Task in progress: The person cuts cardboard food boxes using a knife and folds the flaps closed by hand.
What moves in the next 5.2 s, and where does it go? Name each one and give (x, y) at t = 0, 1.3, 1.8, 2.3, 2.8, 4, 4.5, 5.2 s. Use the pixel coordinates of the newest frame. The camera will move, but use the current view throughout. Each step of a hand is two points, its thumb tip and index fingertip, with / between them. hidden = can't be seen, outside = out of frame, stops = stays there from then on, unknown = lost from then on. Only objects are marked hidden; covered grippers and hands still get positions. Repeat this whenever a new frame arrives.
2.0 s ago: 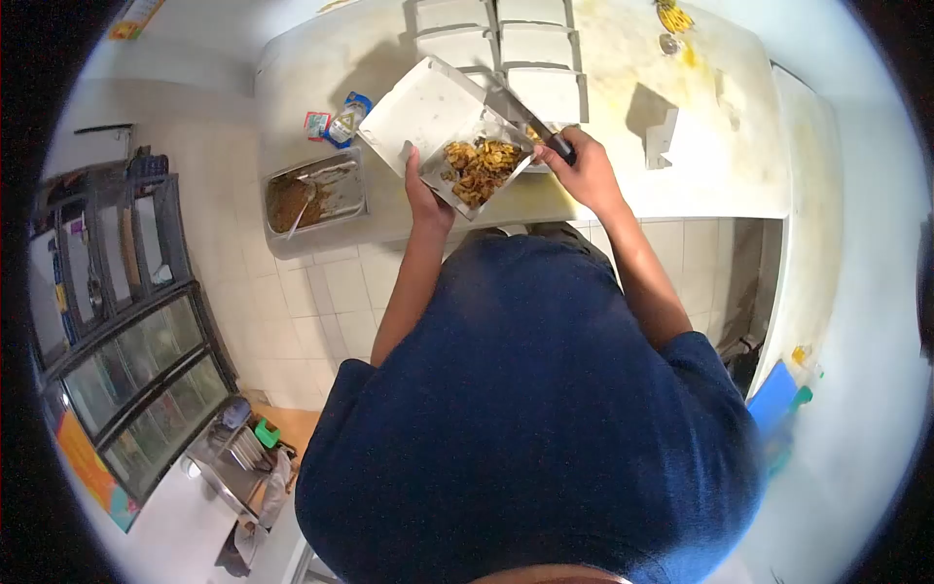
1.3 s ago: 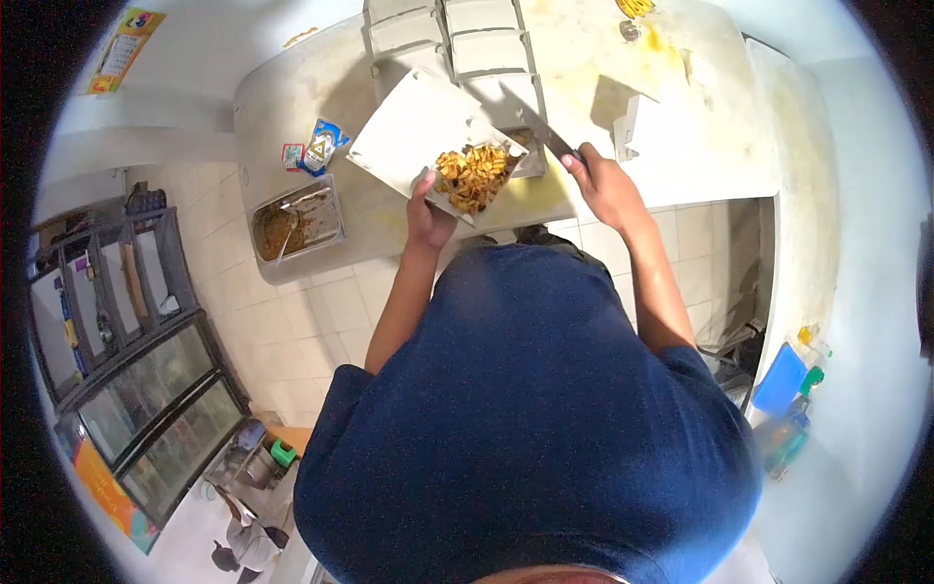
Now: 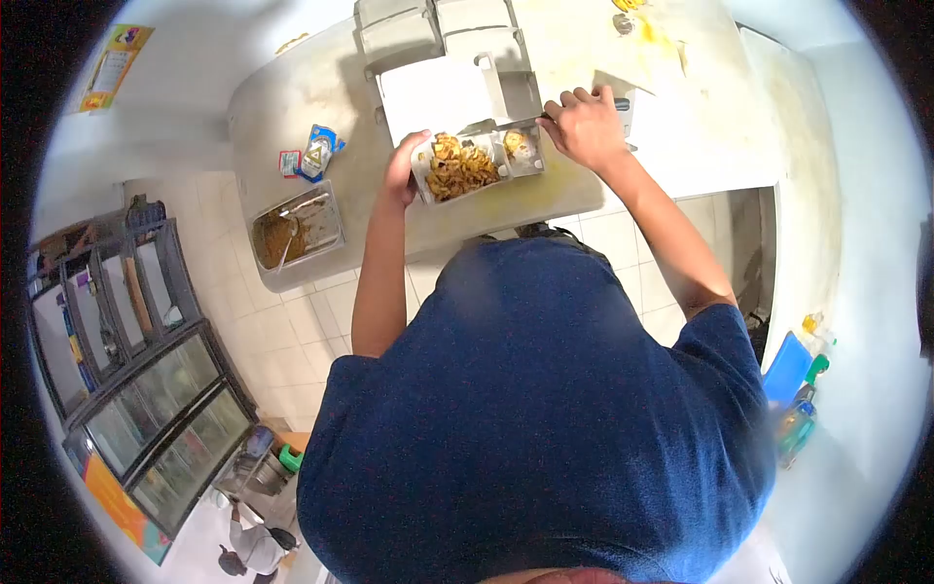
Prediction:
black-handled kitchen knife: (520, 124) (540, 138) (539, 142) (546, 154) (539, 148) (549, 148) stops
white cardboard food box: (445, 128) (456, 128) (468, 118) stops
left hand: (425, 133)/(437, 136) (433, 137)/(458, 132) (428, 121)/(437, 111) (437, 142)/(438, 131) (436, 145)/(437, 141) (429, 137)/(430, 130) stops
right hand: (546, 120)/(561, 116) (523, 156)/(529, 161) (516, 168)/(525, 164) (522, 166)/(532, 173) (516, 166)/(526, 171) (522, 163)/(527, 150) stops

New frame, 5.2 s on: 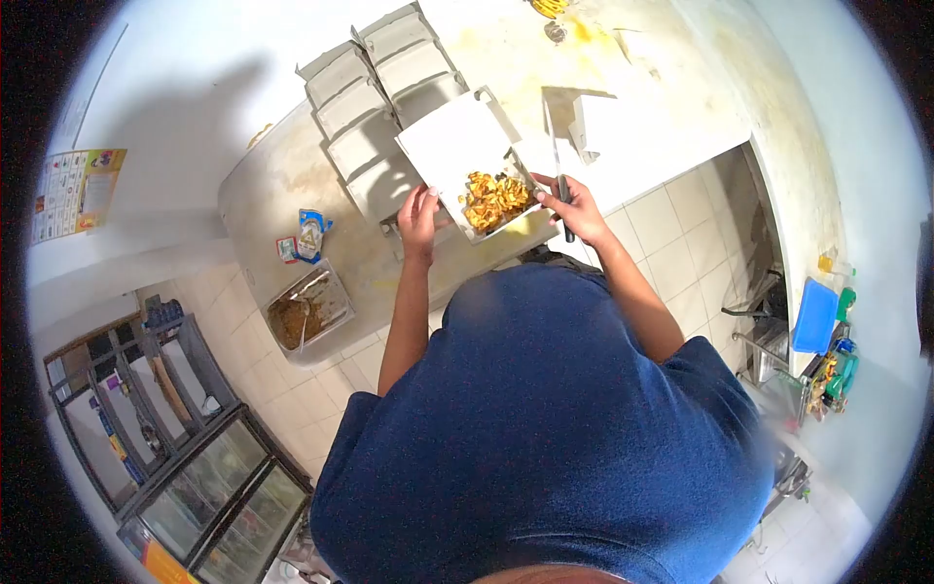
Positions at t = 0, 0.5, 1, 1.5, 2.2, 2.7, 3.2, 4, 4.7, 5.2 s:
black-handled kitchen knife: (559, 171) (559, 171) (559, 171) (562, 171) (571, 174) (568, 173) (546, 169) (537, 194) (530, 194) (533, 182)
white cardboard food box: (468, 164) (469, 166) (476, 168) (480, 170) (466, 166) (460, 174) (438, 187) (447, 168) (465, 145) (471, 140)
left hand: (431, 191)/(428, 182) (436, 194)/(428, 184) (440, 202)/(436, 188) (441, 202)/(434, 189) (417, 195)/(439, 182) (430, 191)/(452, 181) (416, 205)/(421, 203) (430, 185)/(433, 180) (442, 155)/(438, 152) (433, 151)/(436, 152)
right hand: (540, 196)/(537, 185) (538, 192)/(547, 198) (538, 192)/(536, 188) (541, 191)/(552, 198) (547, 193)/(560, 198) (545, 197)/(558, 201) (557, 186)/(565, 207) (559, 212)/(570, 211) (559, 215)/(566, 209) (563, 207)/(560, 193)

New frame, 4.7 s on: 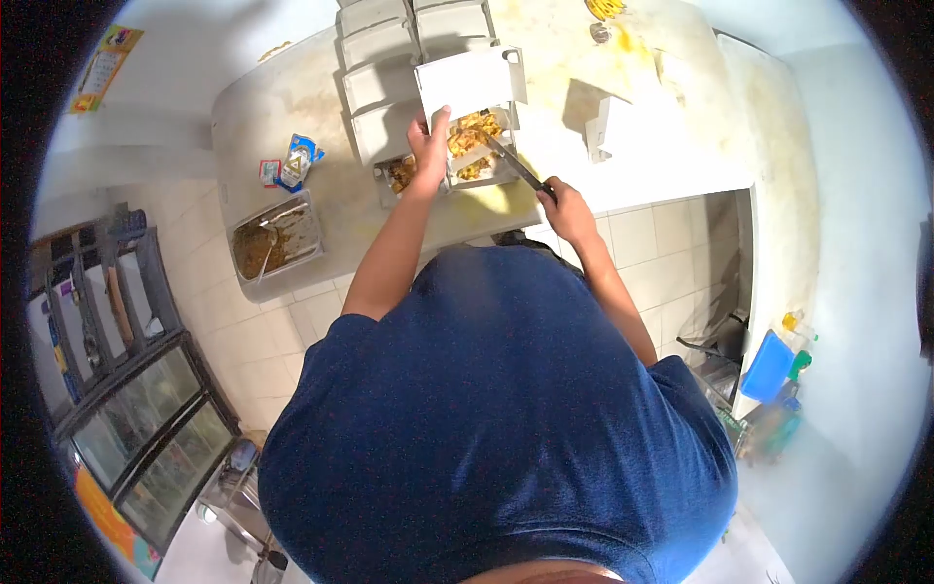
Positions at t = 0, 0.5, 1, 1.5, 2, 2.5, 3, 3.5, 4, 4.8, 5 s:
black-handled kitchen knife: (518, 168) (524, 157) (512, 141) (513, 143) (515, 143) (516, 153) (529, 157) (534, 152) (522, 160) (520, 163) (513, 170)
white cardboard food box: (468, 107) (476, 105) (480, 108) (484, 105) (488, 104) (486, 97) (496, 103) (481, 102) (488, 105) (479, 98) (479, 97)
left hand: (445, 109)/(441, 107) (437, 105)/(440, 108) (443, 99)/(456, 100) (443, 103)/(448, 101) (447, 103)/(452, 100) (444, 98)/(449, 97) (453, 98)/(459, 91) (439, 105)/(444, 96) (444, 108)/(446, 101) (434, 98)/(434, 96) (435, 96)/(437, 95)
right hand: (541, 194)/(549, 191) (546, 188)/(547, 174) (541, 172)/(538, 155) (551, 170)/(546, 153) (543, 170)/(539, 154) (548, 173)/(542, 157) (559, 183)/(552, 173) (555, 182)/(553, 176) (531, 186)/(538, 184) (528, 187)/(532, 179) (524, 193)/(528, 179)

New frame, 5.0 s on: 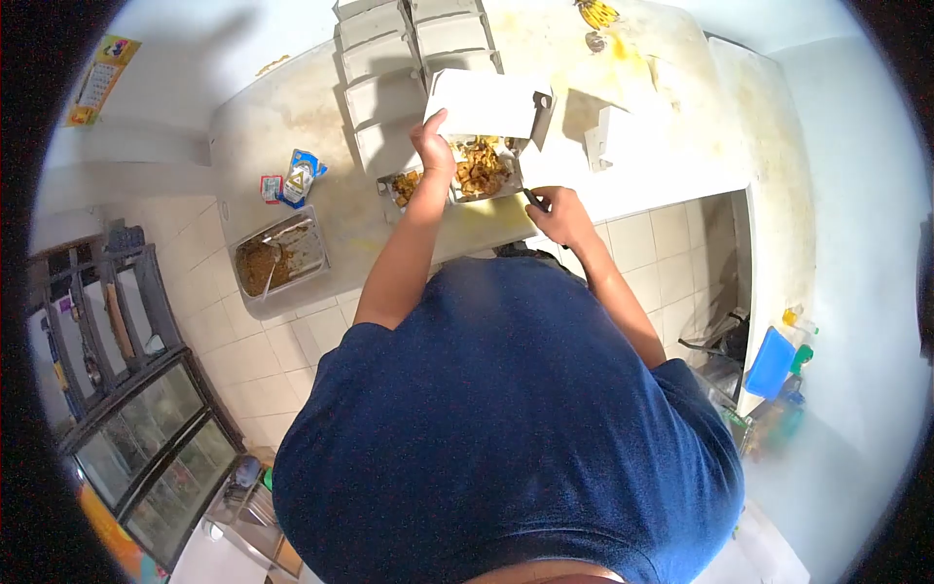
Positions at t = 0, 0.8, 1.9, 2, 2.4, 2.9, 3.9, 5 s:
black-handled kitchen knife: (520, 185) (538, 177) (537, 184) (535, 186) (535, 186) (537, 188) (541, 169) (540, 159)
white cardboard food box: (485, 112) (481, 109) (493, 114) (492, 114) (493, 120) (486, 124) (482, 118) (509, 118)
left hand: (441, 113)/(443, 111) (437, 110)/(436, 109) (451, 111)/(445, 118) (450, 114)/(441, 120) (448, 125)/(445, 114) (437, 129)/(438, 126) (435, 119)/(432, 116) (460, 108)/(462, 102)
right hand: (532, 208)/(534, 193) (550, 204)/(551, 188) (546, 207)/(550, 195) (547, 210)/(551, 199) (543, 207)/(546, 210) (544, 212)/(547, 203) (562, 200)/(557, 179) (564, 187)/(559, 173)

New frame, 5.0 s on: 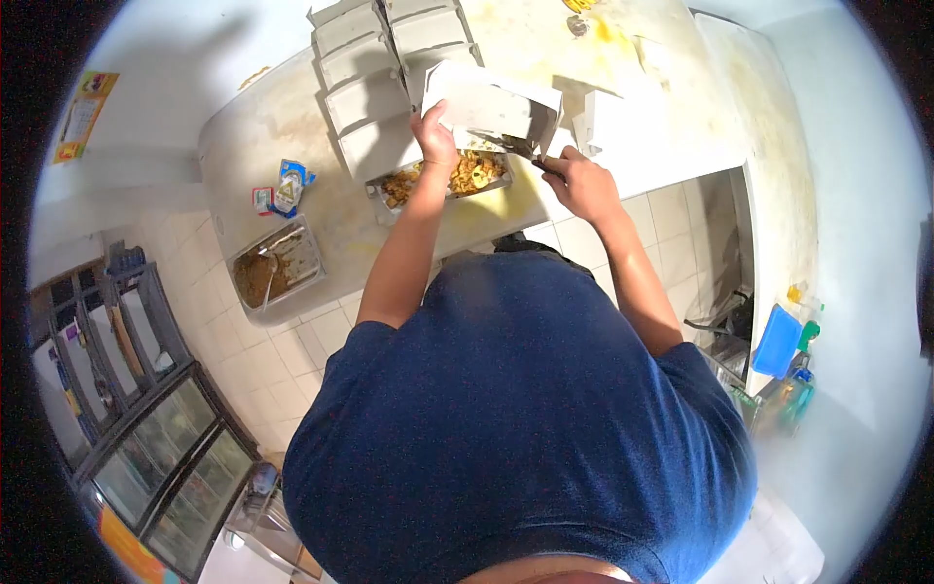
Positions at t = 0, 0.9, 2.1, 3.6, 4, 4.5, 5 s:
black-handled kitchen knife: (522, 150) (532, 153) (530, 150) (553, 110) (553, 110) (571, 129) (569, 129)
white cardboard food box: (489, 111) (471, 101) (473, 99) (454, 128) (455, 133) (488, 172) (483, 166)
left hand: (437, 106)/(439, 100) (418, 103)/(418, 93) (421, 102)/(419, 91) (418, 136)/(432, 130) (428, 151)/(397, 131) (452, 191)/(457, 158) (485, 197)/(461, 160)
right hand: (549, 178)/(544, 164) (552, 181)/(551, 165) (554, 181)/(552, 165) (520, 156)/(544, 158) (519, 158)/(541, 161) (541, 154)/(550, 164) (531, 161)/(543, 158)

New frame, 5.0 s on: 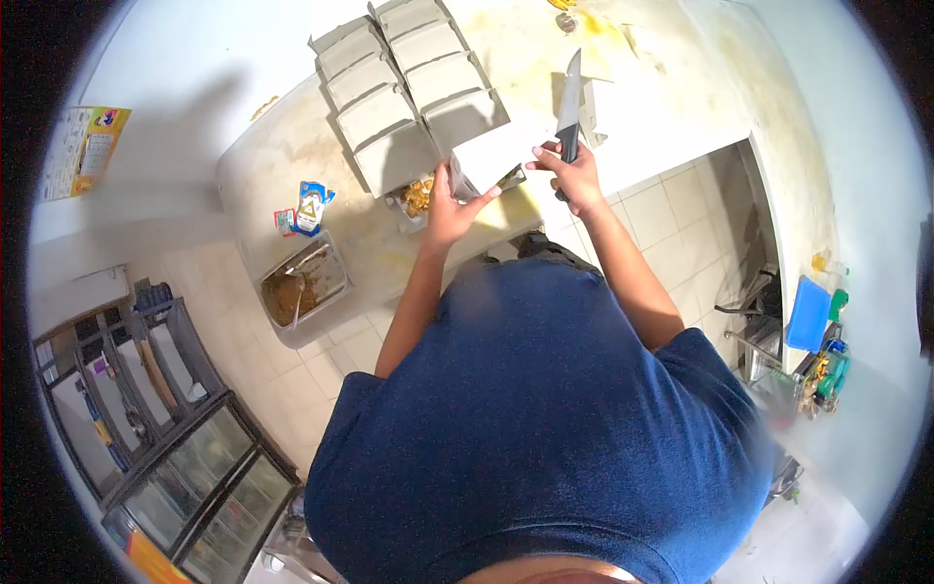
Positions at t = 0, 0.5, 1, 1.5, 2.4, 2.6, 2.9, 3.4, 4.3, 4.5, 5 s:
black-handled kitchen knife: (569, 117) (552, 99) (547, 110) (555, 116) (605, 121) (606, 119) (623, 126) (647, 130) (518, 124) (528, 123) (552, 114)
white cardboard food box: (492, 159) (476, 165) (462, 165) (476, 155) (535, 78) (552, 52) stops
white cardboard food box: (603, 109) (603, 109) (603, 109) (603, 109) (603, 109) (603, 109) (605, 113) (566, 106) (458, 150) (468, 151) (494, 141)
left hand: (498, 189)/(471, 158) (462, 176)/(449, 160) (462, 186)/(432, 174) (462, 196)/(462, 173) (537, 98)/(502, 99) (550, 70)/(523, 82) (608, 106)/(571, 100) (549, 116)/(518, 99) (459, 184)/(416, 153) (451, 171)/(431, 149) (448, 158)/(452, 152)
right hand: (538, 151)/(549, 148) (513, 147)/(539, 146) (507, 147)/(525, 149) (516, 141)/(533, 148) (599, 165)/(599, 154) (603, 163)/(605, 154) (611, 161)/(614, 158) (609, 149)/(622, 158) (489, 168)/(507, 162) (497, 167)/(515, 160) (514, 149)/(535, 146)

